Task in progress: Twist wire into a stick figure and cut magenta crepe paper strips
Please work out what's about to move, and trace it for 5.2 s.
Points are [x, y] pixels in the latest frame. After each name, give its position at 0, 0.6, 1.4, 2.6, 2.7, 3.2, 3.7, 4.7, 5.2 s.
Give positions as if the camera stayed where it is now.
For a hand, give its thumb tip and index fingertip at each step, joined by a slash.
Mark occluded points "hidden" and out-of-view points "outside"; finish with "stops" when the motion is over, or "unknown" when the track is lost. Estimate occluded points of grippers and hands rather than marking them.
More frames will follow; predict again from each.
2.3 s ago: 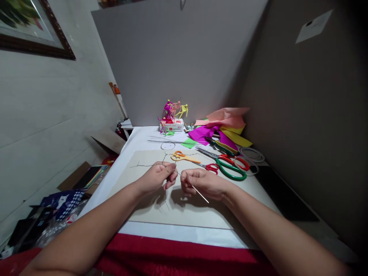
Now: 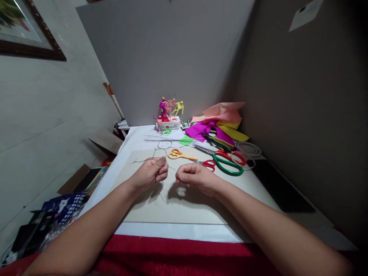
right hand: [178, 175]/[178, 182] [184, 167]/[178, 177] [179, 175]/[184, 180] [185, 167]/[177, 181] [185, 168]/[183, 180] [181, 171]/[185, 176] [183, 168]/[179, 177] [186, 167]/[183, 177] [181, 171]/[186, 174]

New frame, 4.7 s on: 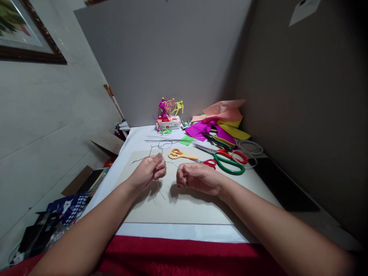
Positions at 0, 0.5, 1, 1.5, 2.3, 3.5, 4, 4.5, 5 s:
right hand: [185, 167]/[182, 177] [180, 171]/[186, 174] [184, 166]/[185, 177] [180, 169]/[186, 175] [177, 176]/[182, 181] [182, 165]/[187, 177] [176, 174]/[182, 181] [183, 173]/[182, 181] [174, 177]/[182, 182]

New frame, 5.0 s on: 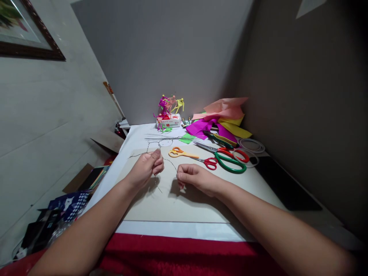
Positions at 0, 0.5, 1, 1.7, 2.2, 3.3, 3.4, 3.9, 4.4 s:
right hand: [175, 175]/[183, 181] [179, 170]/[184, 173] [186, 169]/[184, 176] [180, 171]/[185, 174] [187, 165]/[190, 176] [183, 168]/[182, 178] [183, 169]/[184, 179] [187, 161]/[184, 169] [193, 150]/[186, 161]

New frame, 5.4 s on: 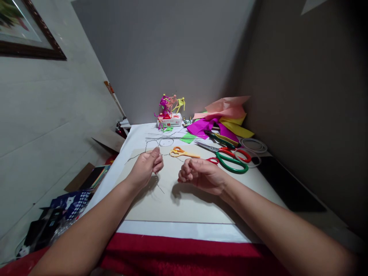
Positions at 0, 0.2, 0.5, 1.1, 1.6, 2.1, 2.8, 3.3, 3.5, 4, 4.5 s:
left hand: [160, 147]/[154, 164] [159, 146]/[153, 163] [162, 148]/[156, 164] [158, 146]/[153, 162] [158, 146]/[153, 163] [162, 148]/[156, 166] [157, 146]/[154, 162] [158, 147]/[154, 164] [159, 146]/[153, 163] [158, 149]/[167, 158] [164, 153]/[164, 167]
right hand: [190, 163]/[190, 173] [183, 171]/[186, 177] [189, 163]/[190, 167] [191, 162]/[189, 173] [185, 168]/[192, 174] [191, 160]/[195, 167] [190, 168]/[188, 171] [192, 173]/[192, 176] [180, 179]/[185, 180] [184, 179]/[186, 182] [172, 197]/[173, 197]

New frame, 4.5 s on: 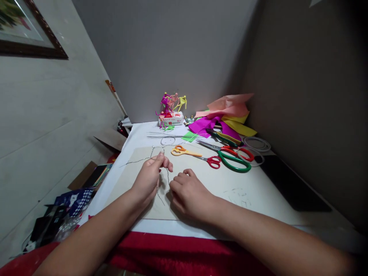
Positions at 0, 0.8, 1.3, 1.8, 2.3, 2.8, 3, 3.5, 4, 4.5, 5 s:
twisted wire stick figure: [155, 158] [157, 161] [159, 167] [163, 168] [163, 166] [159, 162] [159, 163] [174, 160] [164, 174] [162, 175] [165, 173]
left hand: [166, 151]/[166, 165] [167, 154]/[176, 167] [172, 159]/[184, 157] [173, 162]/[187, 162] [175, 160]/[186, 163] [165, 154]/[178, 161] [167, 155]/[179, 158] [174, 157]/[188, 167] [170, 164]/[182, 171] [177, 169]/[176, 178] [180, 165]/[180, 174]
right hand: [174, 195]/[175, 195] [166, 193]/[169, 183] [176, 180]/[168, 173] [184, 177]/[179, 173] [179, 173]/[179, 178] [184, 172]/[179, 167] [188, 173]/[183, 171] [189, 159]/[190, 168] [188, 170]/[191, 176] [183, 173]/[177, 172] [186, 172]/[182, 171]

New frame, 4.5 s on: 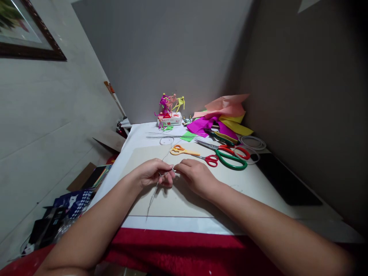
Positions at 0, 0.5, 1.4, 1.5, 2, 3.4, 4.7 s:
twisted wire stick figure: [161, 173] [163, 171] [161, 166] [161, 166] [158, 161] [158, 162] [158, 187]
left hand: [175, 167]/[174, 176] [178, 163]/[178, 172] [175, 159]/[174, 171] [174, 157]/[173, 169] [170, 152]/[171, 162] [169, 153]/[173, 164] [180, 171]/[185, 175]
right hand: [181, 171]/[175, 171] [184, 170]/[180, 170] [184, 160]/[184, 164] [184, 158]/[184, 161] [189, 152]/[188, 147] [191, 148]/[187, 146] [180, 161]/[182, 168]

